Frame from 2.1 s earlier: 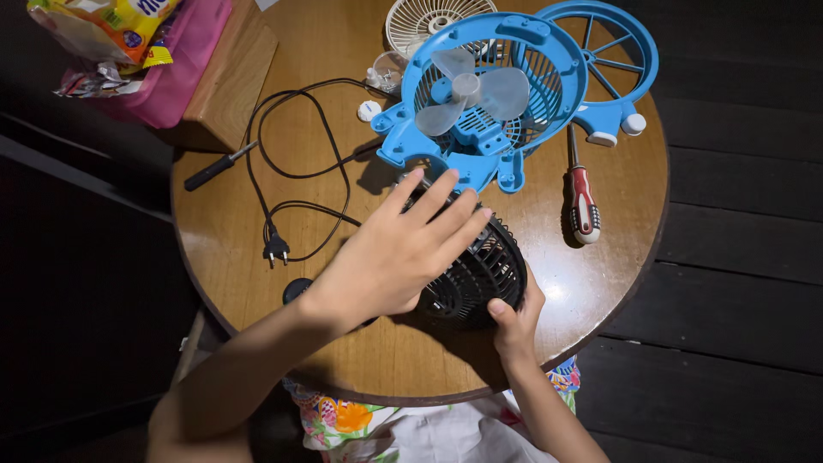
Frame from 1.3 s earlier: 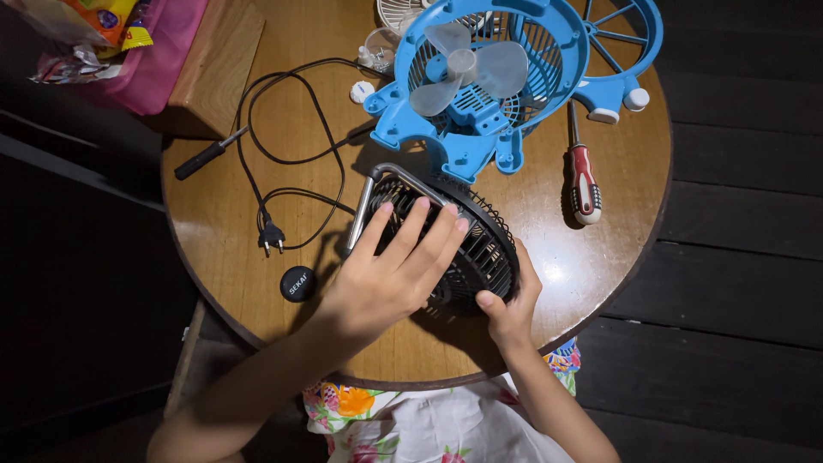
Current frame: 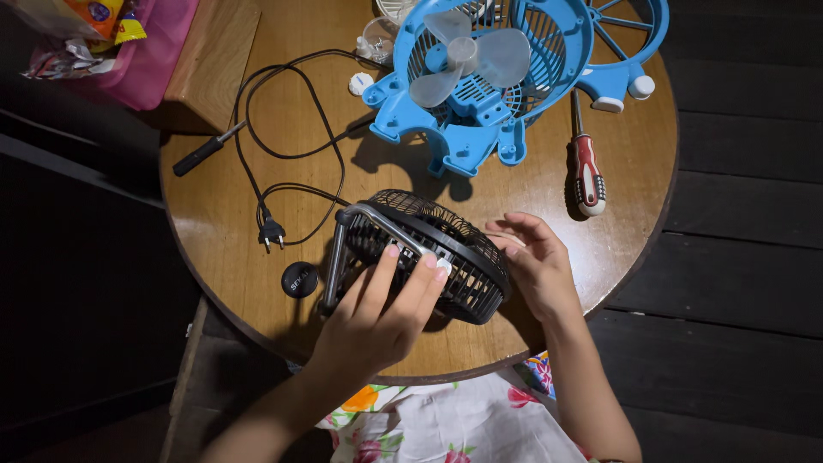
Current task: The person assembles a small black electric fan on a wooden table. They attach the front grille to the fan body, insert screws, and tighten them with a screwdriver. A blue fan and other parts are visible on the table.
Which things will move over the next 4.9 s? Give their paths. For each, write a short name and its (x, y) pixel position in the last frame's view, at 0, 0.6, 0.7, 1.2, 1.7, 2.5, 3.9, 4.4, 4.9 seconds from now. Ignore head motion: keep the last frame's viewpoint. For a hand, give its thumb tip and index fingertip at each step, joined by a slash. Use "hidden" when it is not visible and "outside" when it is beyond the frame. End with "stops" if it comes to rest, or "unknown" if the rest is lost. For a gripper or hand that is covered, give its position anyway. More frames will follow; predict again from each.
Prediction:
small black electric fan: (427, 255) (427, 261) (427, 265) (423, 266) (420, 265) (418, 262) (422, 255) (425, 259) (409, 262)
bent metal fan stand: (352, 210) (347, 212) (344, 215) (337, 213) (335, 210) (335, 207) (331, 204) (353, 176) (346, 173)
small silver screw: hidden hidden hidden hidden (472, 204) (422, 247) hidden hidden hidden
left hand: (424, 296)/(441, 268) (418, 294)/(435, 268) (415, 295)/(431, 269) (414, 301)/(430, 277) (415, 300)/(428, 271) (415, 301)/(426, 271) (413, 292)/(418, 260) (440, 331)/(405, 267) (414, 313)/(397, 263)
right hand: (509, 250)/(509, 221) (509, 260)/(497, 245) (514, 261)/(496, 245) (515, 228)/(518, 212) (490, 225)/(488, 203) (445, 257)/(440, 246) (464, 307)/(448, 204) (429, 329)/(482, 241) (452, 252)/(450, 230)

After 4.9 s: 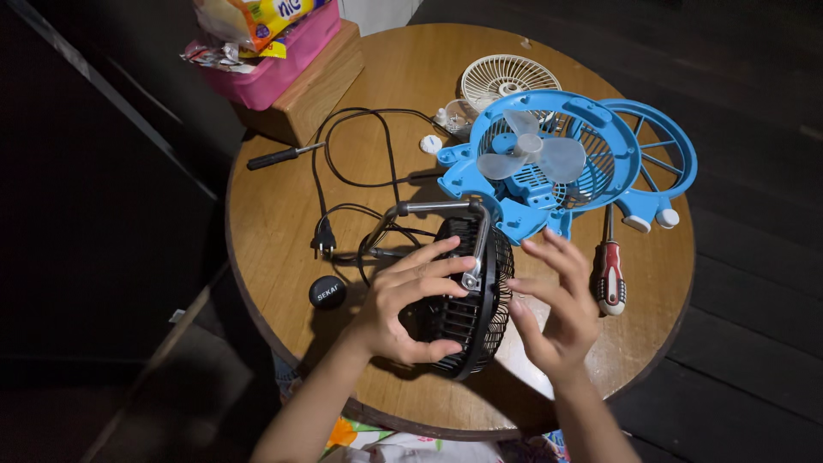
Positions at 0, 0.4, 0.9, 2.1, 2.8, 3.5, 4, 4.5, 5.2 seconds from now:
small black electric fan: (465, 296) (450, 306) (455, 298) (426, 296) (378, 312) (272, 195) (387, 179) (379, 182) (340, 162)
bent metal fan stand: (437, 207) (424, 206) (424, 197) (438, 169) (428, 186) (427, 187) (355, 285) (367, 292) (367, 266)
left hand: (455, 343)/(456, 293) (432, 341)/(445, 290) (437, 339)/(432, 290) (409, 342)/(362, 271) (325, 377)/(275, 292) (179, 292)/(220, 255) (297, 211)/(297, 108) (291, 217)/(293, 135) (265, 192)/(264, 138)
right hand: (507, 297)/(510, 278) (464, 279)/(460, 250) (454, 288)/(457, 251) (459, 208)/(478, 205) (470, 195)/(456, 179) (448, 187)/(440, 170) (451, 187)/(448, 179) (446, 186)/(439, 174) (460, 164)/(449, 150)

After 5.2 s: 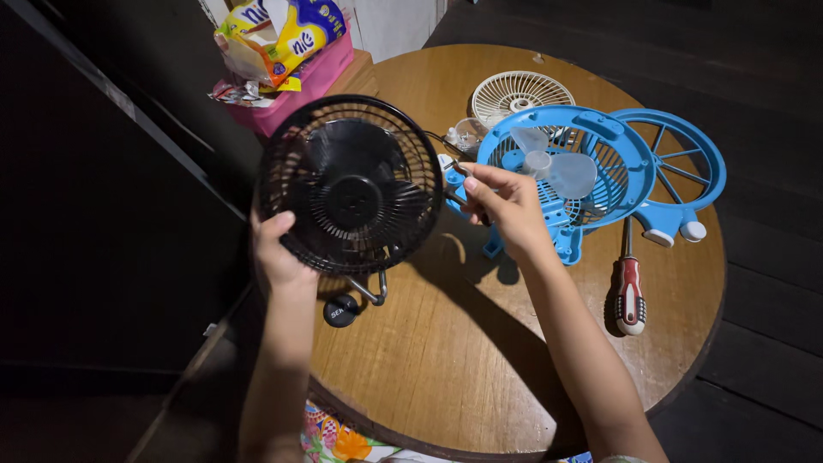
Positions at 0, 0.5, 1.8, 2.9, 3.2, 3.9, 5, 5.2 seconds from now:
small black electric fan: (351, 185) (359, 184) (431, 338) (390, 352) (341, 286) (449, 277) (464, 340) (463, 340)
bent metal fan stand: (381, 283) (384, 278) (423, 173) (618, 291) (563, 320) (533, 325) (467, 301) (469, 302)
left hand: (282, 217)/(282, 166) (293, 200)/(302, 160) (383, 375)/(396, 301) (358, 396)/(305, 313) (325, 355)/(277, 275) (400, 327)/(351, 237) (431, 379)/(440, 296) (419, 375)/(423, 284)
right hand: (467, 182)/(457, 169) (469, 181)/(459, 168) (505, 180)/(501, 161) (744, 419)/(747, 402) (694, 404)/(688, 385) (537, 338)/(535, 318) (534, 345)/(525, 342) (536, 345)/(528, 346)

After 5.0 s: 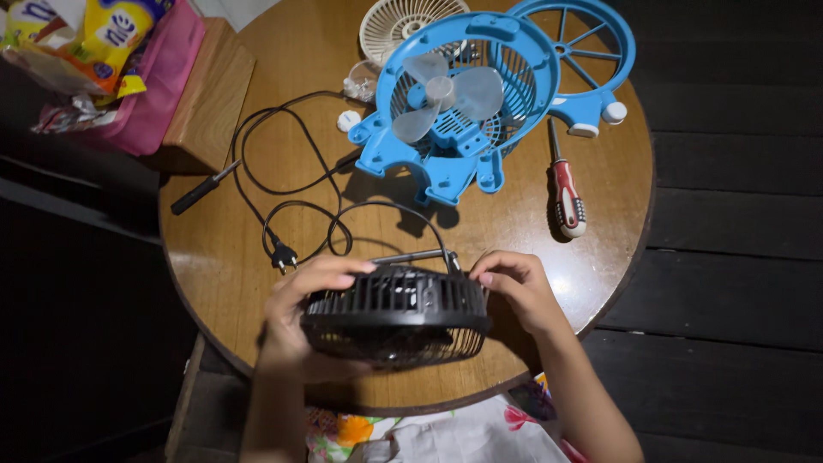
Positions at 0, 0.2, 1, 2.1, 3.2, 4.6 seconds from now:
small black electric fan: (395, 316) (391, 319) (396, 301) (392, 288) (410, 294) (373, 300)
bent metal fan stand: (411, 256) (411, 258) (423, 258) (472, 295) (445, 252) (422, 243)
left hand: (374, 365)/(351, 282) (355, 371)/(328, 277) (382, 346)/(370, 265) (384, 327)/(365, 257) (404, 330)/(413, 259) (406, 361)/(402, 291)
right hand: (485, 279)/(476, 279) (485, 280)/(479, 283) (491, 267)/(476, 265) (508, 330)/(503, 321) (482, 307)/(481, 297) (447, 339)/(452, 320)

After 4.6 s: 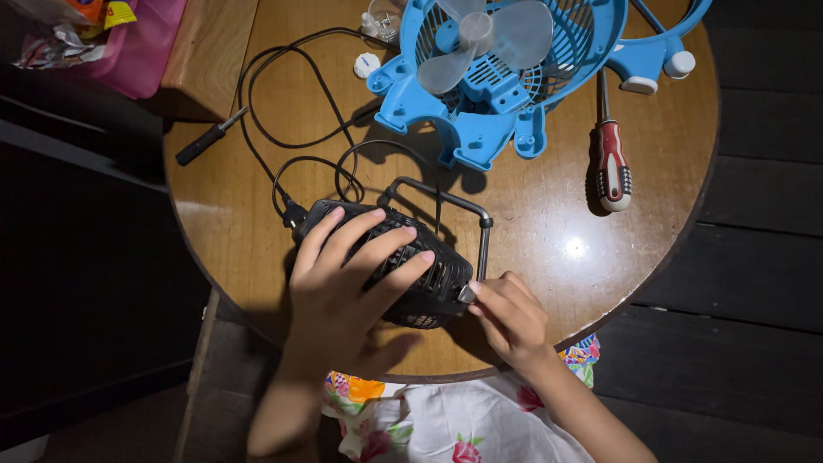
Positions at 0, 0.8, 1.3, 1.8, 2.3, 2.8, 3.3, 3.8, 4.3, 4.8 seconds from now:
small black electric fan: (392, 265) (381, 261) (376, 250) (369, 256) (356, 258) (355, 257) (353, 262) (350, 259) (350, 229) (350, 212)
bent metal fan stand: (444, 197) (439, 189) (438, 190) (429, 189) (419, 193) (414, 192) (410, 193) (403, 214) (436, 293) (374, 137)
small silver screw: hidden hidden hidden hidden (481, 290) (447, 295) (443, 295) (487, 253) (493, 261) hidden
left hand: (427, 332)/(426, 256) (447, 282)/(411, 245) (435, 276)/(398, 242) (427, 279)/(393, 247) (424, 277)/(384, 246) (425, 277)/(383, 250) (422, 280)/(385, 254) (401, 256)/(375, 243) (434, 236)/(418, 225) (431, 238)/(424, 233)
right hand: (467, 302)/(475, 284) (461, 300)/(455, 276) (453, 296)/(449, 271) (523, 262)/(501, 238) (492, 282)/(499, 275) (452, 296)/(462, 296) (448, 294)/(462, 295) (487, 258)/(497, 253) (491, 265)/(508, 268) (467, 284)/(485, 291)

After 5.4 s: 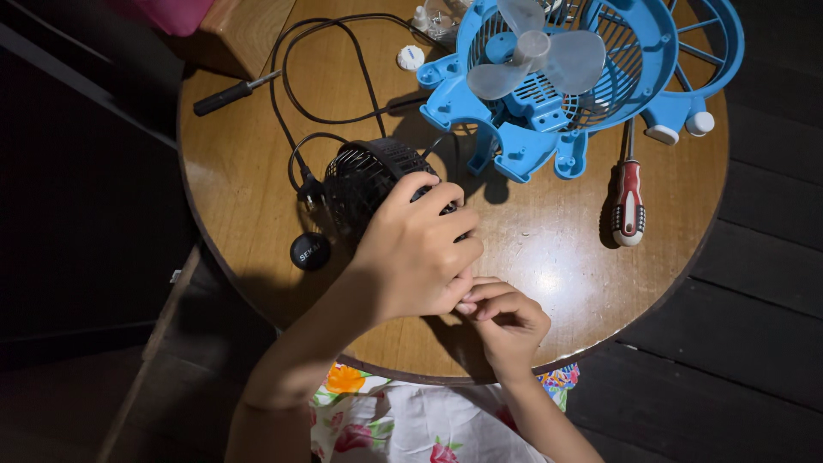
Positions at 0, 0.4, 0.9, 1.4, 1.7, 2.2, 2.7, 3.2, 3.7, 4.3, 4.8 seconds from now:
small black electric fan: (390, 208) (389, 203) (380, 203) (384, 199) (379, 198) (379, 201) (378, 202) stops
left hand: (464, 262)/(460, 256) (470, 276)/(460, 267) (458, 254)/(450, 250) (460, 260)/(454, 252) (461, 255)/(454, 242) (465, 259)/(456, 247) (459, 256)/(455, 245) (460, 250)/(454, 244) (467, 242)/(461, 239) stops
right hand: (467, 304)/(481, 316) (470, 303)/(483, 316) (465, 299)/(479, 309) (468, 297)/(485, 306) (466, 295)/(481, 302) (465, 293)/(477, 298) (458, 293)/(465, 285) stops

